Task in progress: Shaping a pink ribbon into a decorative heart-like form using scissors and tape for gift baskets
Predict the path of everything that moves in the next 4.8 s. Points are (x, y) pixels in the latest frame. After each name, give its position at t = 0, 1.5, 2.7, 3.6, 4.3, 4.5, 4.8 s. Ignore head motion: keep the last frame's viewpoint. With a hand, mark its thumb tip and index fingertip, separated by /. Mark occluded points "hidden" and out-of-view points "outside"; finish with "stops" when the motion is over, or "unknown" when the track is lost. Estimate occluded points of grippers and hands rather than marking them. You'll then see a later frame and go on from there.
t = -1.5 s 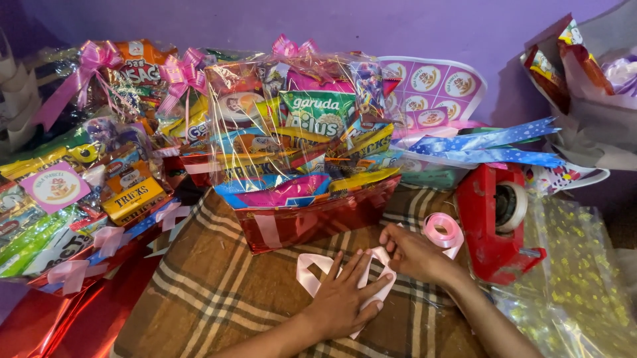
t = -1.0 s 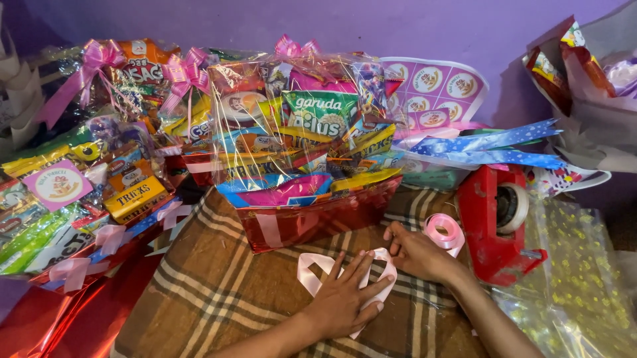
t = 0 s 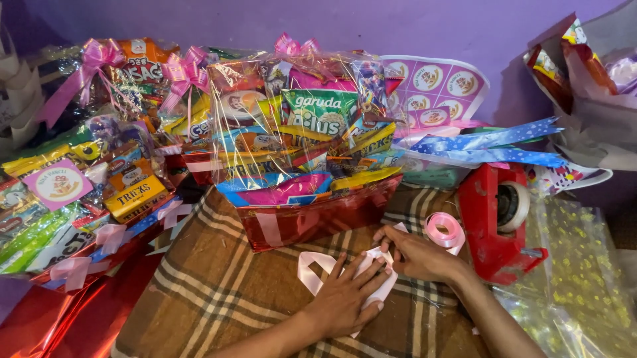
left hand: (383, 303)/(391, 269) (383, 305)/(392, 272) (383, 306)/(392, 274) (386, 309)/(389, 278) (400, 339)/(403, 295) (415, 347)/(422, 304) (466, 347)/(473, 304)
right hand: (395, 266)/(377, 248) (372, 253)/(371, 255) (371, 251)/(371, 242) (391, 263)/(391, 259) (464, 217)/(460, 219) (528, 222)/(530, 247) (526, 238)/(527, 256)

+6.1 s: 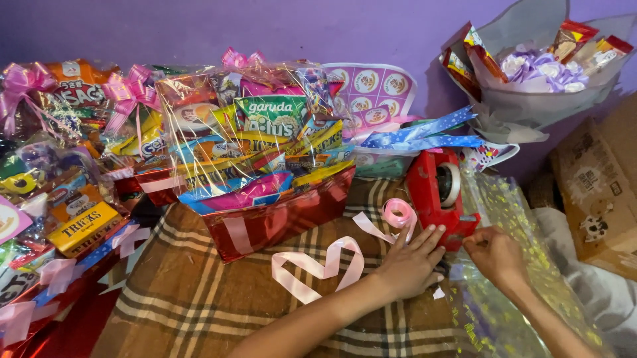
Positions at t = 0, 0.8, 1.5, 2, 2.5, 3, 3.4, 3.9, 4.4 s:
piece of clear tape: (468, 237) (342, 243) (342, 239) (341, 242) hidden hidden hidden hidden hidden
left hand: (444, 278)/(444, 246) (336, 243)/(342, 242) (342, 248)/(342, 247) (335, 242)/(338, 242) (341, 253)/(323, 220) (360, 290)/(357, 286) (356, 281)/(359, 264) (361, 291)/(364, 264) (366, 291)/(366, 263)
right hand: (465, 240)/(467, 250) (346, 248)/(345, 252) (357, 237)/(346, 242) (357, 238)/(338, 240) (365, 233)/(362, 234) (352, 246)/(361, 237) (355, 247)/(361, 237) (353, 246)/(359, 233) (354, 243)/(351, 227)

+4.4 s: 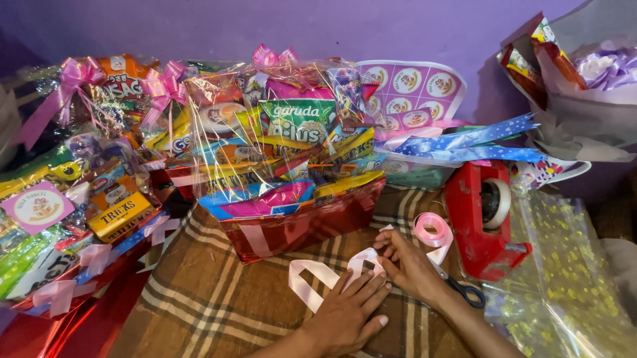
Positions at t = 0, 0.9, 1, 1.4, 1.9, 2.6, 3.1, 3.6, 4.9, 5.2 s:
right hand: (378, 260)/(377, 242) (381, 257)/(374, 245) (379, 254)/(375, 244) (382, 263)/(384, 267) (382, 259)/(384, 260) (390, 261)/(384, 264) (395, 262)/(387, 266) (386, 267)/(383, 262) (379, 254)/(379, 255) (376, 257)/(376, 254)

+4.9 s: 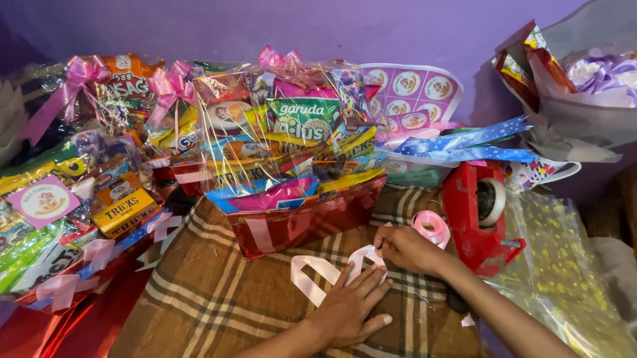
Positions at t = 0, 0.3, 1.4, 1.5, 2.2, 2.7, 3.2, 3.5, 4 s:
pink ribbon heart: (338, 280) (339, 281) (343, 289) (343, 289) (341, 282) (325, 234) stops
left hand: (390, 317)/(391, 281) (390, 317)/(391, 280) (296, 266)/(312, 255) (292, 270)/(306, 259) (306, 263)/(308, 264) (293, 229)/(293, 224) (283, 218)/(281, 219) (284, 225)/(287, 220) (326, 260)/(316, 227)
right hand: (380, 250)/(379, 251) (377, 253)/(376, 250) (368, 255)/(364, 253) (369, 256)/(367, 255) (374, 244)/(370, 243) (368, 211)/(368, 204) (362, 197)/(367, 193) (363, 195)/(373, 194) (365, 207)/(362, 194)

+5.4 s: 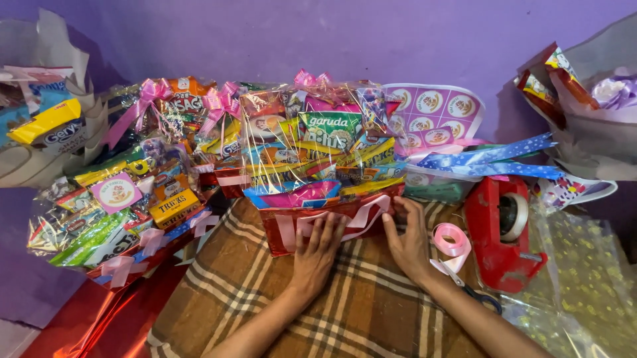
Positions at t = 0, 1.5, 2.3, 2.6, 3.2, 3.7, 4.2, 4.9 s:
left hand: (329, 238)/(345, 221) (344, 237)/(360, 223) (346, 237)/(360, 223) (342, 237)/(359, 222) (341, 238)/(358, 222) (341, 237)/(359, 223) (340, 236)/(359, 222) (344, 240)/(355, 223)
right hand: (388, 217)/(397, 198) (390, 202)/(400, 201) (378, 208)/(379, 199) (380, 205)/(380, 200) (400, 213)/(402, 210) (388, 207)/(396, 205) (395, 211)/(407, 205) (361, 246)/(351, 230)

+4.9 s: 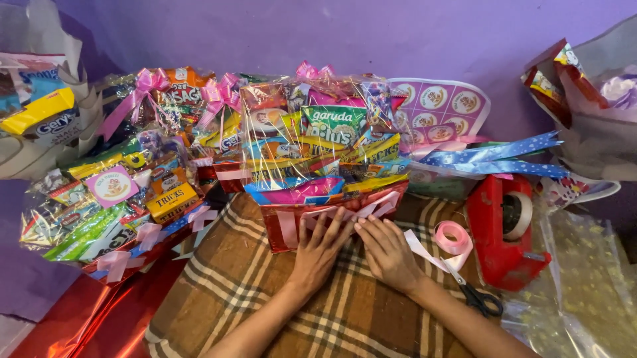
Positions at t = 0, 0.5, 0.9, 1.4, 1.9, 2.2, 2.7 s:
left hand: (345, 236)/(357, 219) (311, 232)/(319, 218) (303, 225)/(302, 220) (307, 231)/(313, 216) (307, 230)/(316, 215) (309, 229)/(316, 215) (314, 226)/(312, 213)
right hand: (363, 243)/(353, 227) (351, 244)/(354, 220) (350, 233)/(357, 216) (351, 233)/(356, 217) (374, 227)/(382, 207) (371, 223)/(378, 199) (375, 226)/(385, 201)

